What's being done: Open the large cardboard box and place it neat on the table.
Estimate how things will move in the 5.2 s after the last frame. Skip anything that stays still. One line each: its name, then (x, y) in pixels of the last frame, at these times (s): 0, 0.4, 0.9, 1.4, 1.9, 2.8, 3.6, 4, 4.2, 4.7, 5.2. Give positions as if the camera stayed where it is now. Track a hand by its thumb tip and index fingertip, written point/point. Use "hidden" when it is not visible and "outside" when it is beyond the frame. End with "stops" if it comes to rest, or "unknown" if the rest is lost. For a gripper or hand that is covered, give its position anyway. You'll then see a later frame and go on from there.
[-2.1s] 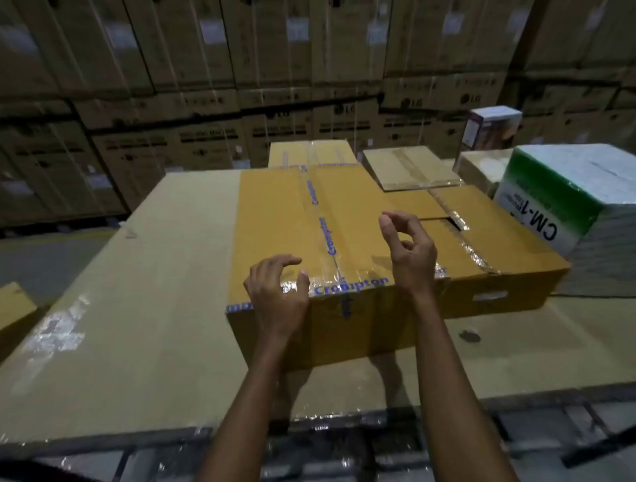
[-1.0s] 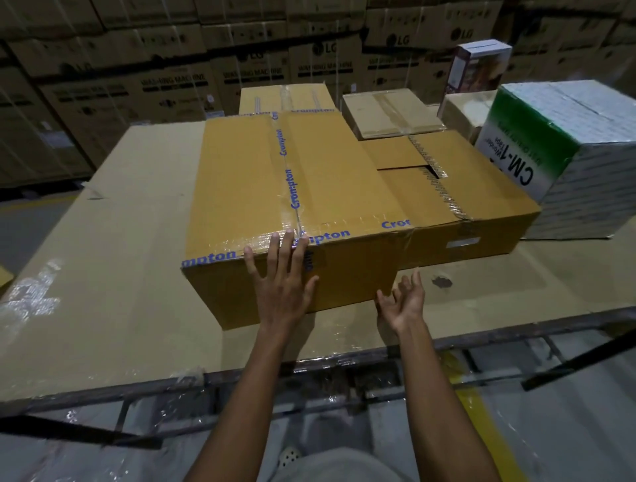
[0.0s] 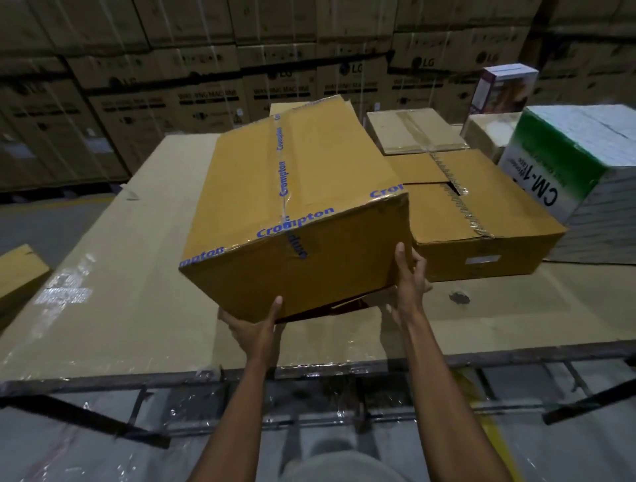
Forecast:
large yellow-brown cardboard box with Crompton tape: (295, 209) (292, 202) (249, 191) (186, 206) (186, 208) (179, 209) (200, 230) (222, 223) (220, 225) (222, 227) (205, 234)
left hand: (282, 299)/(229, 296) (260, 286)/(234, 290) (265, 294)/(259, 306) (222, 297)/(216, 287) (276, 210)/(259, 183) (282, 223)/(254, 181) (170, 227)/(112, 224) (190, 255)/(152, 251) (218, 249)/(199, 238) (204, 256)/(198, 238) (108, 229)/(103, 225)
right hand: (399, 244)/(404, 247) (378, 220)/(406, 213) (269, 197)/(313, 146) (215, 231)/(255, 168) (307, 262)/(336, 241) (288, 275)/(283, 262) (296, 205)/(296, 183) (280, 242)/(278, 229) (296, 237)/(298, 222) (297, 241)/(306, 228) (292, 248)/(296, 237)

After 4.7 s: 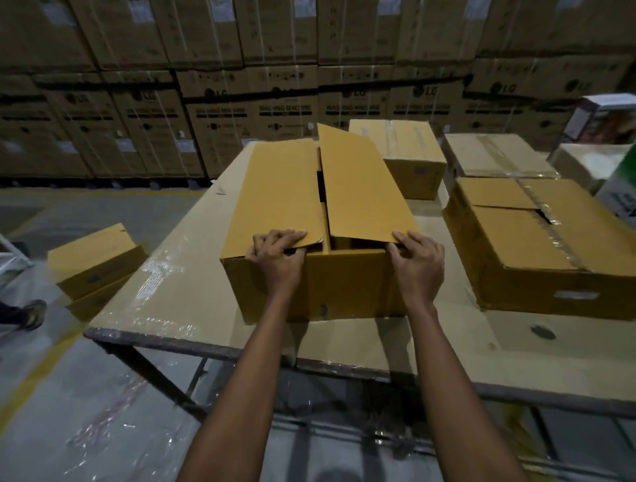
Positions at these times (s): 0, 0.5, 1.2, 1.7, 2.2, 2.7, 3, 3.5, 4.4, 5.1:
large yellow-brown cardboard box with Crompton tape: (320, 224) (310, 228) (316, 230) (309, 226) (325, 230) (326, 234) (319, 232) (327, 251) (327, 251) (331, 222)
left hand: (304, 248)/(302, 231) (240, 213)/(236, 208) (189, 260)/(192, 275) (266, 202)/(258, 199) (278, 199)/(273, 201) (229, 166)/(228, 152) (169, 178)/(181, 184) (247, 240)/(257, 236) (309, 183)/(310, 171) (320, 138)/(315, 115)
right hand: (390, 245)/(399, 234) (388, 251)/(394, 241) (436, 265)/(430, 281) (371, 198)/(379, 212) (373, 209)/(396, 202) (407, 183)/(436, 166) (496, 194)/(437, 207) (378, 249)/(380, 240) (352, 181)/(353, 179) (370, 144)/(373, 121)

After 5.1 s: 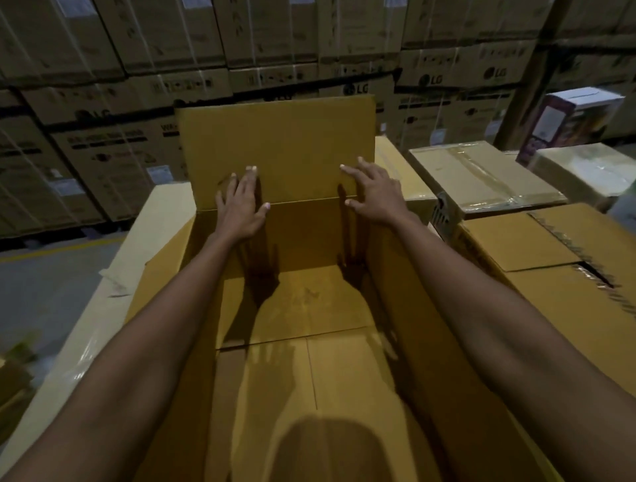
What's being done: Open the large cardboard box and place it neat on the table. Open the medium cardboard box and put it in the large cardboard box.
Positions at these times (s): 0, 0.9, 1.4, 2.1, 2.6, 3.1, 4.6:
large yellow-brown cardboard box with Crompton tape: (308, 323) (316, 425) outside outside outside outside (128, 351)
medium Flipkart cardboard box: (402, 179) (402, 179) (402, 179) (402, 179) (402, 179) (402, 179) (378, 187)
left hand: (267, 202)/(251, 166) (299, 339)/(291, 297) outside outside outside outside (333, 243)/(307, 210)
right hand: (347, 202)/(344, 166) (340, 338)/(337, 285) outside outside outside outside (418, 223)/(419, 200)

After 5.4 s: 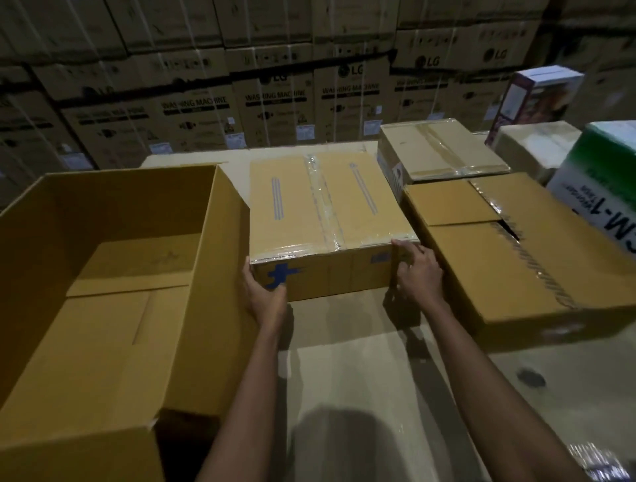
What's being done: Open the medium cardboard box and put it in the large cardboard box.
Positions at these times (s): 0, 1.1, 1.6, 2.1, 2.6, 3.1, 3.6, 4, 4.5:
medium Flipkart cardboard box: (328, 221) outside outside outside outside outside outside outside outside
left hand: (283, 286)/(247, 258) outside outside outside outside outside outside outside outside
right hand: (402, 264)/(393, 238) outside outside outside outside outside outside outside outside

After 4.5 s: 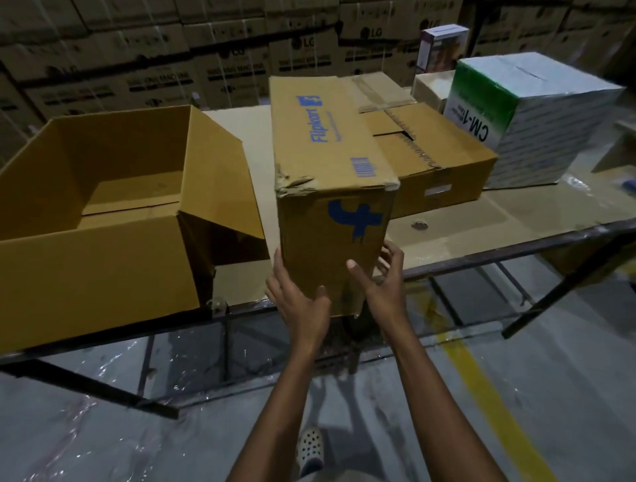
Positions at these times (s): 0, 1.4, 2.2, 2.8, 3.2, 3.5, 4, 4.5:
medium Flipkart cardboard box: (331, 189) (337, 196) (377, 208) (344, 207) (324, 235) (323, 235) (324, 230) (333, 228)
left hand: (322, 289)/(278, 249) (308, 270)/(301, 292) (317, 281)/(286, 285) (280, 270)/(245, 268) (264, 283)/(232, 279) (323, 283)/(298, 268) (324, 274)/(315, 272) (303, 246)/(297, 240)
right hand: (351, 259)/(381, 237) (366, 203)/(425, 163) (425, 243)/(490, 230) (413, 244)/(467, 241) (376, 269)/(423, 258) (346, 272)/(369, 241) (369, 239)/(375, 237) (405, 254)/(430, 236)

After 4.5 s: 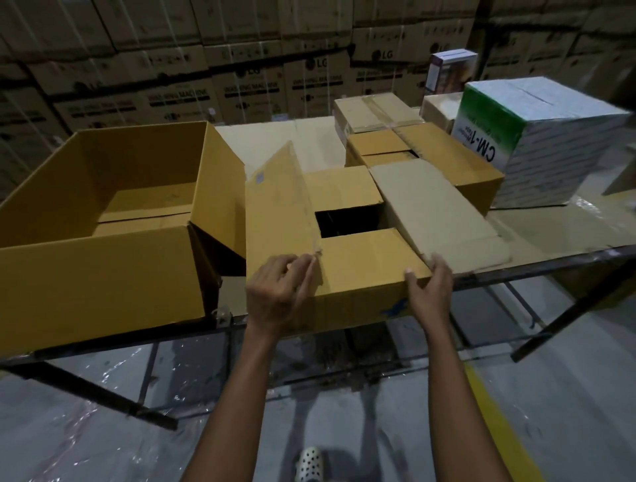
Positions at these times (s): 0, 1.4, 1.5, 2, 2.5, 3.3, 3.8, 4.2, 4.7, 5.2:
medium Flipkart cardboard box: (338, 244) (327, 245) (329, 246) (333, 264) (337, 266) (318, 231) (315, 224) (315, 230) (320, 237) (322, 252)
left hand: (307, 260)/(302, 254) (289, 223)/(287, 223) (288, 209)/(282, 202) (235, 300)/(252, 296) (289, 294)/(285, 282) (293, 174)/(292, 165) (292, 177)/(289, 157) (291, 181)/(284, 167) (280, 235)/(282, 226) (276, 284)/(260, 305)
right hand: (408, 271)/(434, 254) (374, 264)/(378, 251) (382, 254)/(390, 231) (483, 257)/(455, 251) (431, 276)/(422, 263) (354, 156)/(352, 162) (317, 151)/(326, 133) (316, 178)/(321, 165) (375, 231)/(374, 224) (394, 265)/(423, 273)

